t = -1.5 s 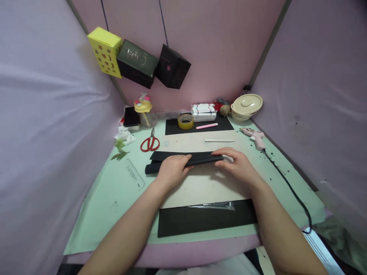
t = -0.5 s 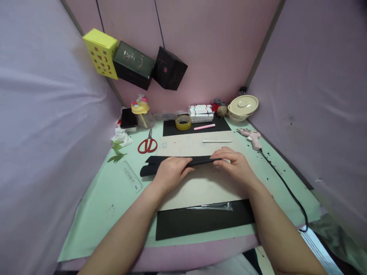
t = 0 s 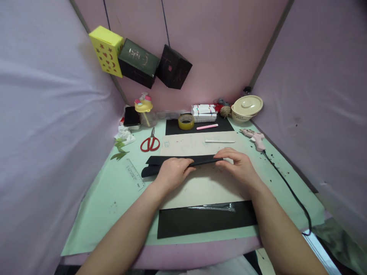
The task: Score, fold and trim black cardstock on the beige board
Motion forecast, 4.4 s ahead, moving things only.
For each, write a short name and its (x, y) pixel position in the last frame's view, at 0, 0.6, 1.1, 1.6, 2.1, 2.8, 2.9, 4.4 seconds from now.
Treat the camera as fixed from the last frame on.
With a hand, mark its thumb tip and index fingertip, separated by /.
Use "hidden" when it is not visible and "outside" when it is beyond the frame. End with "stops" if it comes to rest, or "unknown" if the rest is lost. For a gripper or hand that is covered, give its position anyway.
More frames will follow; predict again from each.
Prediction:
black cardstock sheet with folds: (182, 163) (182, 164) (182, 163) (181, 163) (181, 164) (182, 164) (182, 164) (196, 161)
right hand: (216, 162)/(215, 159) (217, 161)/(216, 160) (217, 162)/(217, 164) (215, 163)/(212, 161) (211, 165)/(210, 164) (208, 163)/(207, 167) (208, 164)/(207, 166) (206, 164)/(206, 163)

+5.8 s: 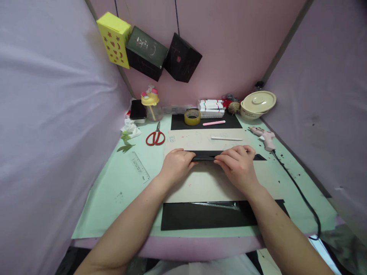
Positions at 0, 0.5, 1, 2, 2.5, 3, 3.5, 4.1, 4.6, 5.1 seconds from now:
black cardstock sheet with folds: (216, 156) (218, 156) (222, 157) (228, 156) (229, 156) (239, 156) (240, 157) (237, 158) (237, 157) (234, 158)
left hand: (197, 163)/(195, 160) (198, 163)/(195, 161) (202, 164)/(198, 163) (198, 162)/(198, 160) (201, 163)/(200, 161) (207, 167)/(207, 162) (204, 165)/(208, 163) stops
right hand: (216, 159)/(217, 159) (213, 160)/(214, 160) (209, 163)/(210, 162) (212, 162)/(213, 163) (210, 164)/(211, 163) (211, 164)/(211, 164) (210, 167)/(210, 168) (208, 168)/(208, 169) (208, 169)/(208, 170) (204, 171)/(202, 173)

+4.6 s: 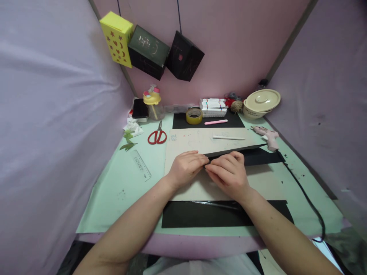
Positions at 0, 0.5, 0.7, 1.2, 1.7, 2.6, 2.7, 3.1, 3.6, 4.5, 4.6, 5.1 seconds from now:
black cardstock sheet with folds: (239, 157) (235, 158) (226, 157) (211, 164) (207, 166) (208, 166) (209, 167) (207, 165) (212, 167) (210, 167) (210, 168) (196, 161)
left hand: (205, 164)/(209, 163) (205, 165)/(210, 163) (201, 165)/(207, 163) (170, 166)/(183, 164) (237, 182)/(229, 162) (221, 174)/(205, 155) (210, 171)/(195, 154) (192, 165)/(181, 150) (267, 217)/(244, 177) (220, 202)/(199, 171) (207, 200)/(186, 170) (180, 190)/(163, 173)
right hand: (209, 168)/(208, 169) (205, 170)/(203, 172) (204, 174)/(202, 169) (237, 161)/(229, 150) (241, 167)/(232, 154) (236, 173)/(231, 159) (236, 173)/(231, 159) (236, 172)/(231, 159) (254, 177)/(245, 165) (251, 201)/(245, 186) stops

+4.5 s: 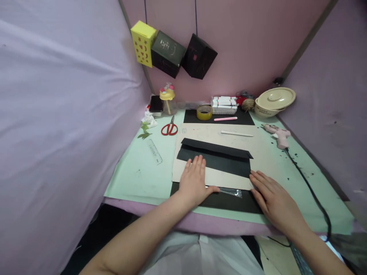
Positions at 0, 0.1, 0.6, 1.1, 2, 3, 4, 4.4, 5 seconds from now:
black cardstock sheet with folds: (215, 157) (215, 157) (202, 151) (205, 150) (223, 157) (218, 156) (222, 163) (214, 162) (207, 158)
left hand: (221, 187)/(204, 160) (209, 184)/(193, 159) (185, 174)/(172, 159) (205, 178)/(200, 158) (209, 181)/(196, 158) (246, 164)/(237, 149) (202, 166)/(201, 148) (190, 153)/(194, 145) (185, 138)/(183, 142)
right hand: (252, 191)/(247, 177) (252, 191)/(247, 177) (251, 190)/(247, 177) (237, 176)/(235, 162) (247, 193)/(245, 175) (247, 162)/(243, 152) (246, 173)/(244, 155) (252, 180)/(254, 165) (245, 167)/(249, 155)

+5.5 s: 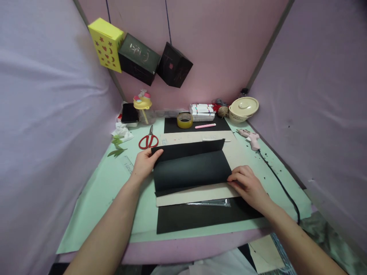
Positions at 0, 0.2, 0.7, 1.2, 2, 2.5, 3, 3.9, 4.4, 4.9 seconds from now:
black cardstock sheet with folds: (190, 168) (193, 169) (192, 172) (195, 177) (195, 181) (194, 181) (196, 175) (192, 164) (191, 164) (193, 167)
left hand: (163, 150)/(162, 152) (162, 149)/(161, 151) (168, 158)/(161, 145) (204, 206)/(206, 202) (163, 214)/(185, 202) (158, 211)/(181, 200) (167, 204)/(177, 198) (210, 211)/(202, 181) (203, 221)/(186, 182) (187, 206)/(178, 184)
right hand: (231, 180)/(229, 182) (238, 188)/(233, 190) (232, 197)/(225, 197) (221, 207)/(210, 201) (237, 206)/(221, 197) (235, 204)/(217, 195) (232, 194)/(222, 193) (217, 176)/(225, 178) (208, 206)/(209, 180) (218, 196)/(217, 177)

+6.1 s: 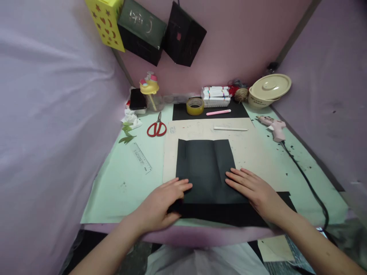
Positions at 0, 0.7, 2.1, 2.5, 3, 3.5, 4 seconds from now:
black cardstock sheet with folds: (208, 180) (211, 176) (209, 157) (210, 157) (211, 157) (211, 156) (218, 156)
left hand: (174, 206)/(186, 200) (178, 203)/(193, 184) (214, 193)/(214, 170) (222, 206)/(214, 171) (198, 201)/(186, 166) (214, 208)/(203, 169) (191, 190)/(181, 165)
right hand: (249, 190)/(226, 180) (251, 192)/(231, 179) (233, 167)/(244, 177) (227, 178)/(227, 163) (230, 200)/(235, 170) (212, 201)/(214, 171) (236, 192)/(240, 170)

